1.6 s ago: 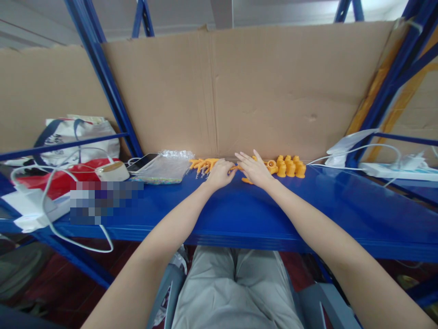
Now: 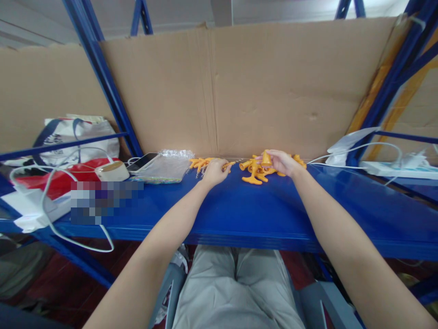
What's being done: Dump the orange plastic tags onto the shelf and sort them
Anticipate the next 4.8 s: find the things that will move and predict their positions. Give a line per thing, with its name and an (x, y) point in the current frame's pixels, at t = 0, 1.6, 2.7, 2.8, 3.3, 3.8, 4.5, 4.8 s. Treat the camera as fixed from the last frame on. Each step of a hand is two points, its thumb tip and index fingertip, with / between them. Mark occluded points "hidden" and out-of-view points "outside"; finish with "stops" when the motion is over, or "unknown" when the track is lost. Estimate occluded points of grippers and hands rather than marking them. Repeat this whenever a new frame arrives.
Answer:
orange corkscrew cap: (266, 159) (311, 172) stops
left hand: (230, 165)/(228, 169) (231, 166)/(229, 170) (231, 166)/(230, 169) (231, 166)/(230, 169) (231, 166)/(230, 169) (228, 165)/(229, 168) (221, 163)/(222, 164) (221, 161)/(225, 161)
right hand: (263, 152)/(263, 155) (311, 164)/(313, 162) unknown

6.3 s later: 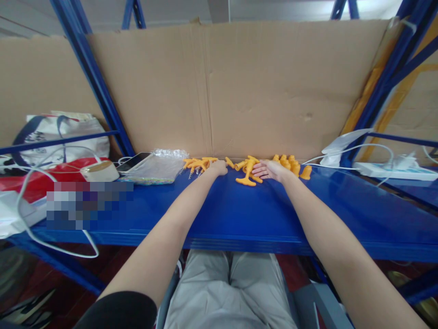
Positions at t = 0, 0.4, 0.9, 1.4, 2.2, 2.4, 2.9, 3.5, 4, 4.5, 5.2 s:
orange T-handle corkscrew: (246, 181) (246, 181) (246, 181) (240, 176) (229, 169) stops
orange corkscrew cap: (248, 171) (248, 171) (249, 170) (245, 168) (238, 165) (241, 167) stops
left hand: (224, 169)/(226, 168) (229, 165)/(230, 167) (249, 176)/(248, 178) unknown
right hand: (258, 161)/(254, 167) (258, 161)/(253, 167) (257, 161)/(254, 168) (254, 160)/(252, 169) (247, 161)/(247, 171) (246, 160)/(246, 172) (244, 157)/(248, 172) (245, 165)/(246, 170) (245, 169)/(246, 165) (245, 172)/(240, 167) (240, 171)/(235, 169)

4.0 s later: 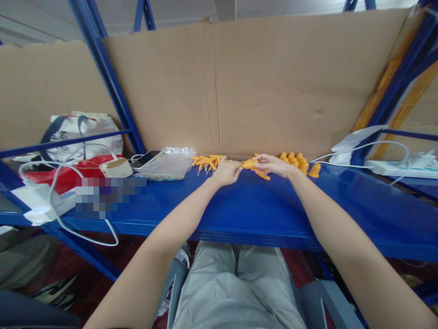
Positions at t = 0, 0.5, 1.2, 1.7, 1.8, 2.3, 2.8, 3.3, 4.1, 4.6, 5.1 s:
orange T-handle corkscrew: (238, 166) (239, 167) (239, 167) (240, 167) (238, 166) (232, 165) (226, 157) (220, 159) hidden hidden hidden
orange corkscrew cap: (249, 164) (250, 165) (249, 166) (253, 165) (264, 161) (292, 174) stops
left hand: (239, 168)/(240, 171) (240, 169)/(240, 172) (240, 170)/(241, 172) (242, 168)/(242, 172) (240, 167)/(239, 170) (236, 165)/(235, 168) (227, 161)/(232, 159) (225, 165)/(227, 165) (232, 171)/(234, 165) (235, 173)/(235, 167) (237, 172)/(235, 167)
right hand: (252, 166)/(253, 162) (252, 169)/(247, 164) (247, 168)/(242, 166) (256, 164)/(250, 163) (263, 161)/(259, 159) (288, 171)/(291, 167) (292, 166)/(292, 161) (255, 168)/(251, 159) (250, 173)/(247, 167) stops

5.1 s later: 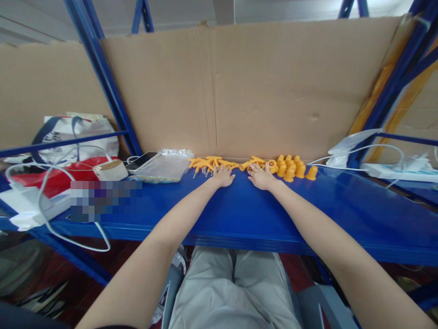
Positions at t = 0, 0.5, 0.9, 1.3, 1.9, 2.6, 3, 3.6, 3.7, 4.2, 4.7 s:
orange T-handle corkscrew: (233, 165) (235, 166) (239, 159) (231, 156) (236, 167) (236, 170) (237, 169) (234, 167) (233, 167) (228, 165) (225, 160)
orange corkscrew cap: hidden hidden (244, 158) (242, 164) (247, 168) (245, 169) (246, 169) (250, 170) (252, 167) (303, 174) (301, 175)
left hand: (234, 174)/(233, 169) (243, 170)/(243, 166) (246, 160)/(243, 158) (244, 171)/(246, 170) (235, 170)/(237, 172) (237, 171)/(238, 173) (238, 171)/(239, 173) (237, 170)/(235, 171) (236, 170)/(235, 170) (228, 167)/(231, 167) (227, 168)/(227, 162)
right hand: (248, 176)/(245, 172) (249, 177)/(245, 173) (249, 160)/(244, 162) (242, 162)/(239, 162) (240, 170)/(236, 168) (242, 171)/(240, 169) (243, 172)/(241, 168) (249, 172)/(246, 167) (253, 169)/(251, 165) (300, 165)/(302, 161) unknown

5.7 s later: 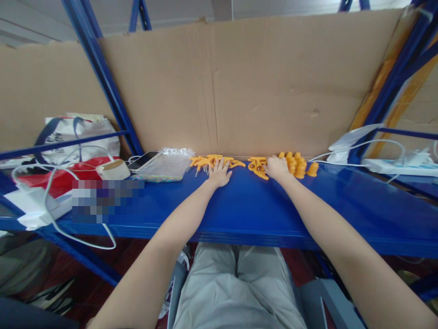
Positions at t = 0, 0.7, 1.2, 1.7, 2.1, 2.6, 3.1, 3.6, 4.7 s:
orange T-handle corkscrew: (265, 164) (259, 158) (238, 157) (237, 164) (239, 166) stops
orange corkscrew cap: (272, 161) (268, 150) (249, 158) (247, 164) stops
left hand: (231, 171)/(229, 161) (233, 171)/(235, 158) (233, 171)/(237, 156) (236, 166)/(237, 168) (240, 169)/(240, 171) stops
right hand: (265, 164)/(267, 164) (265, 157)/(264, 154) (253, 160)/(246, 157) (248, 165)/(243, 163) (247, 165)/(242, 167) (243, 170)/(238, 167) (246, 164)/(243, 164) (245, 170)/(242, 168) (245, 170)/(242, 166)

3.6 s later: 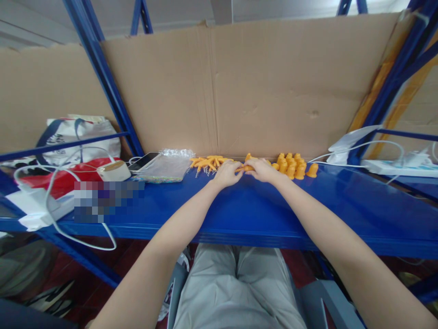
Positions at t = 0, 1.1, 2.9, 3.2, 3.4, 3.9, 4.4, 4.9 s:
orange T-handle corkscrew: (240, 169) (239, 169) (227, 158) (224, 155) (223, 159) hidden hidden hidden
orange corkscrew cap: (249, 168) (249, 168) hidden (309, 174) stops
left hand: (242, 170)/(241, 172) (242, 170)/(241, 171) (226, 161)/(229, 159) (225, 164)/(226, 159) (227, 170)/(226, 163) (229, 171)/(226, 161) (232, 173)/(229, 165) (231, 173)/(229, 165)

